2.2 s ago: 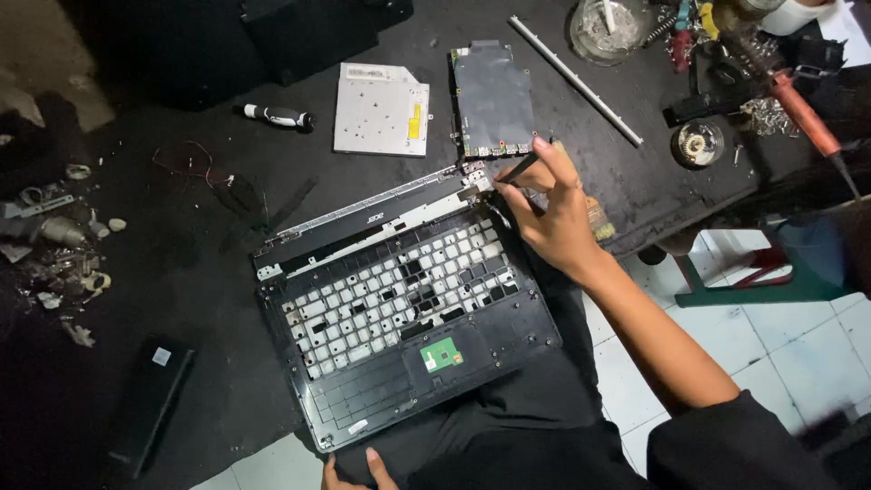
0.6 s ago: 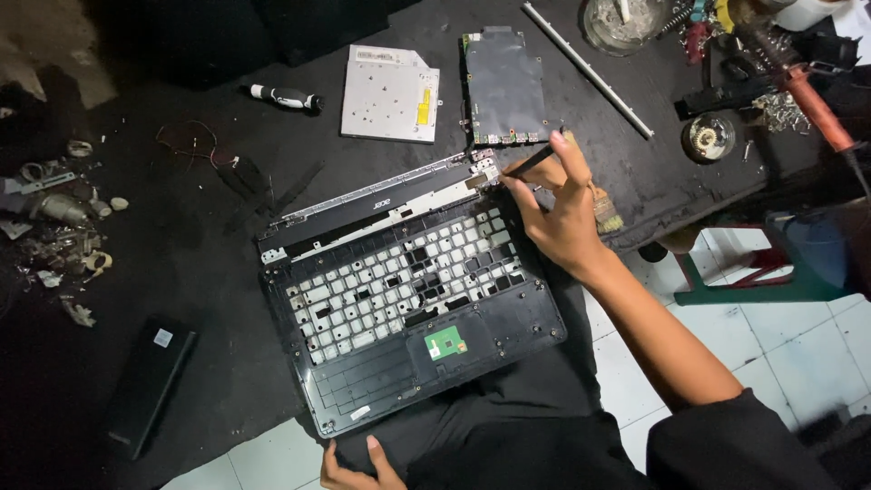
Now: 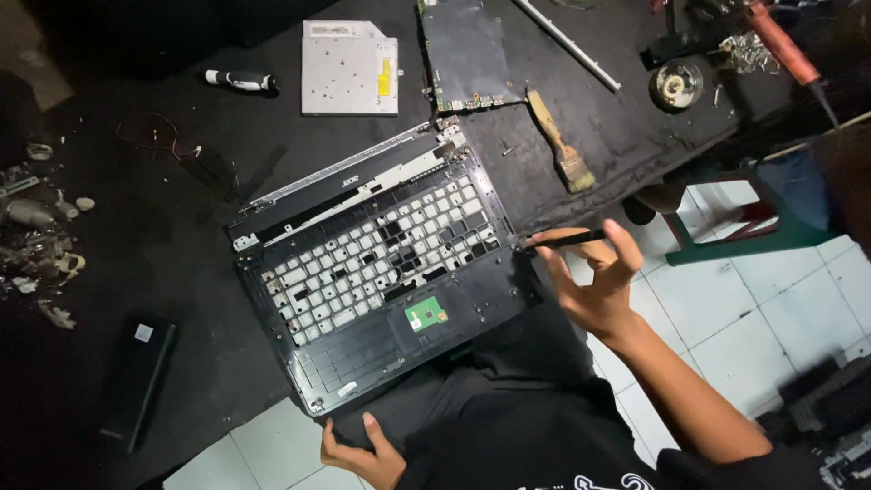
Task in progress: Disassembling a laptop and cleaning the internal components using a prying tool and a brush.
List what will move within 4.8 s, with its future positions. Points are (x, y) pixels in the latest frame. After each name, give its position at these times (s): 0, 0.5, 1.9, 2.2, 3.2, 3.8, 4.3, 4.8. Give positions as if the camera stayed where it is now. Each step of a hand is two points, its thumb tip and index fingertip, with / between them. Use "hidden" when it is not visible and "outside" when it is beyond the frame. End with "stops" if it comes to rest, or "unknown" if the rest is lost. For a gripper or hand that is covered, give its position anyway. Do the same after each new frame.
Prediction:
thin black prying tool: (565, 240) (554, 238) (526, 256) (546, 259) (548, 290) (587, 298) (568, 299) (528, 321)
right hand: (539, 250)/(599, 226) (531, 250)/(586, 226) (511, 271)/(551, 253) (525, 272)/(574, 251) (521, 299)/(580, 292) (572, 304)/(622, 301) (558, 310)/(599, 303) (511, 328)/(563, 321)

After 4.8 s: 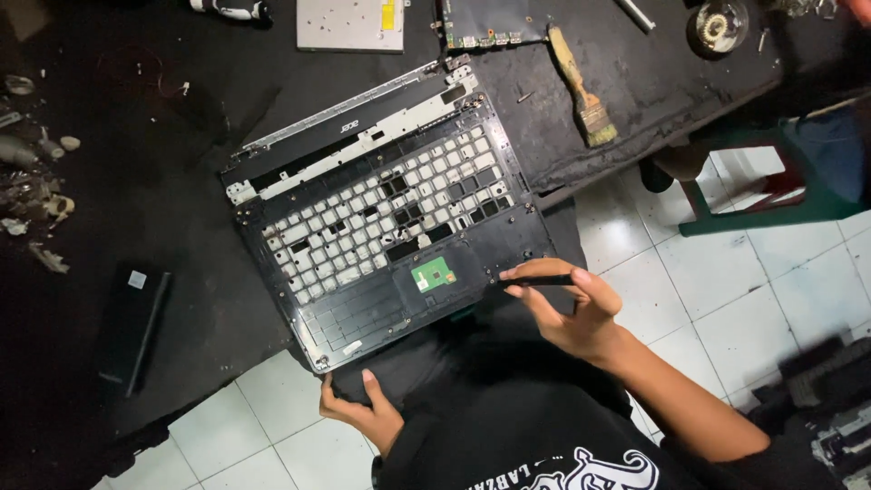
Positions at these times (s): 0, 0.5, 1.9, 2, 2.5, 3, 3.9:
thin black prying tool: (535, 280) (510, 285) (505, 272) (503, 276) (513, 276) (445, 256) (410, 304)
right hand: (516, 287)/(573, 280) (501, 294)/(528, 287) (496, 293)/(527, 273) (496, 284)/(522, 280) (498, 281)/(540, 277) (444, 263)/(466, 251) (412, 315)/(429, 294)

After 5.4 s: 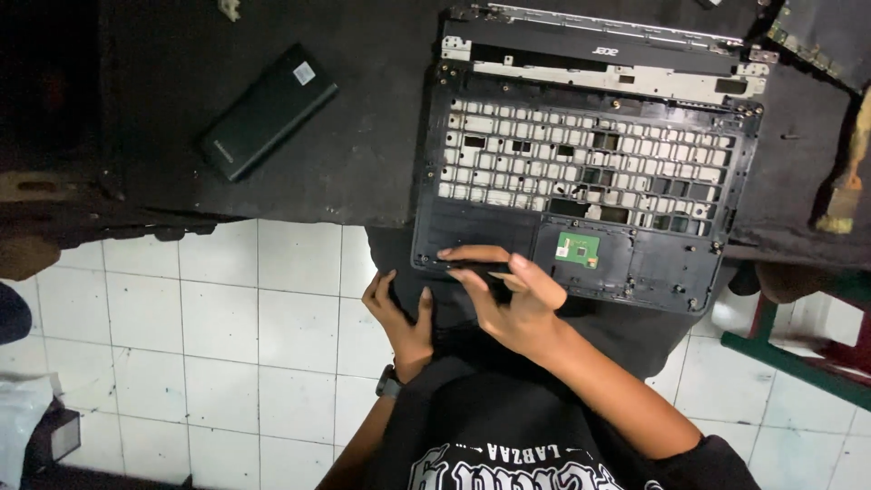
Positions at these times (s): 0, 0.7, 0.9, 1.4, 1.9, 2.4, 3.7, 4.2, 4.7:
thin black prying tool: (478, 265) (460, 245) (468, 143) (453, 138) (489, 14) (466, 5) (479, 12) outside (540, 40)
right hand: (457, 272)/(507, 245) (444, 246)/(478, 219) (450, 162)/(506, 86) (443, 158)/(474, 90) (465, 49)/outside (448, 36)/outside (457, 43)/outside (534, 13)/outside (518, 64)/outside

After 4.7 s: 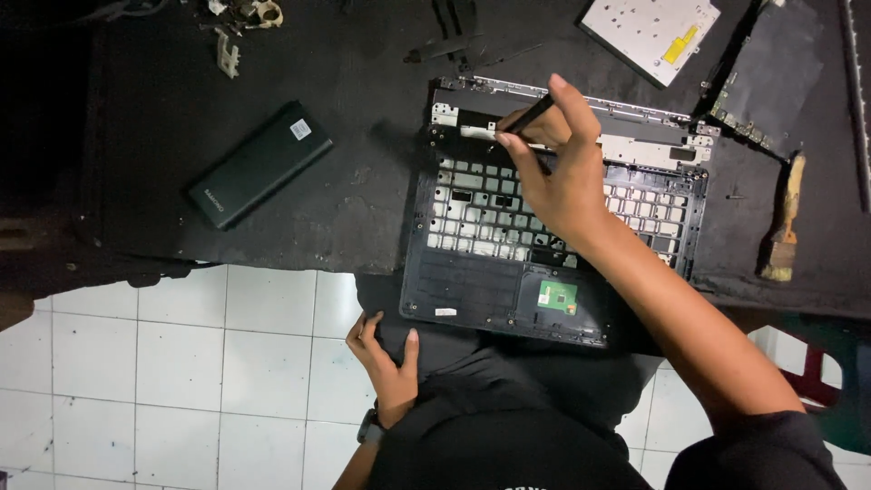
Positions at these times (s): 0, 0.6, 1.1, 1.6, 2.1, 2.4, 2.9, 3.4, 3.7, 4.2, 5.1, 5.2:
thin black prying tool: (525, 118) (573, 107) (659, 140) (820, 141) (809, 158) (839, 168) (849, 172) outside (824, 329) (810, 332) (796, 332) (790, 333)
right hand: (504, 134)/(557, 85) (534, 121)/(623, 74) (626, 152)/(718, 111) (747, 140)/outside (747, 162)/outside (776, 166)/outside (785, 167)/outside (824, 207)/outside (760, 318)/outside (754, 318)/outside (743, 319)/outside (739, 319)/(866, 354)

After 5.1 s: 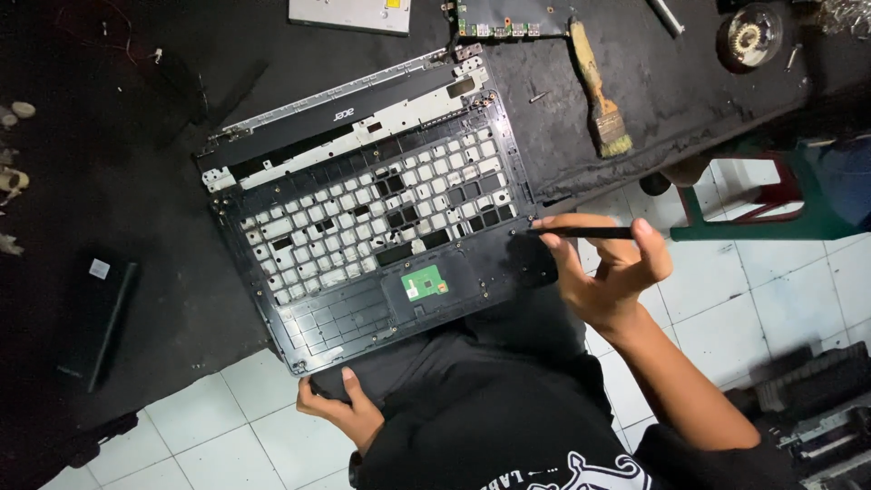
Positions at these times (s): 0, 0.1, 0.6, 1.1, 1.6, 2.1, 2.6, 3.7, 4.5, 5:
thin black prying tool: (582, 231) (579, 234) (593, 242) (587, 263) (601, 270) (602, 282) (533, 300) (450, 271) (396, 345) (348, 366)
right hand: (552, 234)/(630, 230) (550, 235)/(626, 233) (556, 247)/(642, 240) (552, 264)/(629, 260) (566, 270)/(646, 269) (571, 280)/(637, 289) (509, 302)/(569, 306) (441, 268)/(476, 278) (398, 348)/(406, 323) (357, 360)/(342, 355)

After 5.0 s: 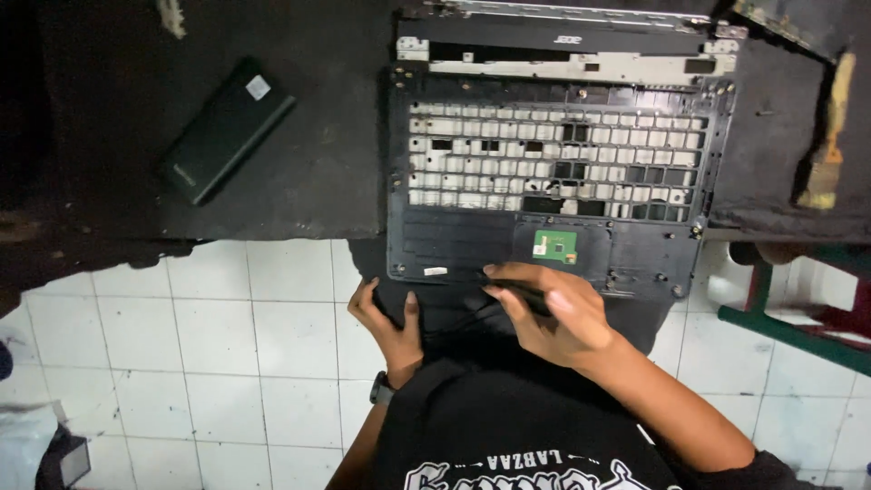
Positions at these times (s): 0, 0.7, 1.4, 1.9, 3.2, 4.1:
thin black prying tool: (517, 290) (435, 179) (386, 172) (415, 16) (393, 28) (497, 29)
right hand: (503, 288)/(550, 276) (414, 189)/(460, 151) (393, 188)/(376, 148) (408, 51)/outside (392, 57)/outside (471, 61)/outside

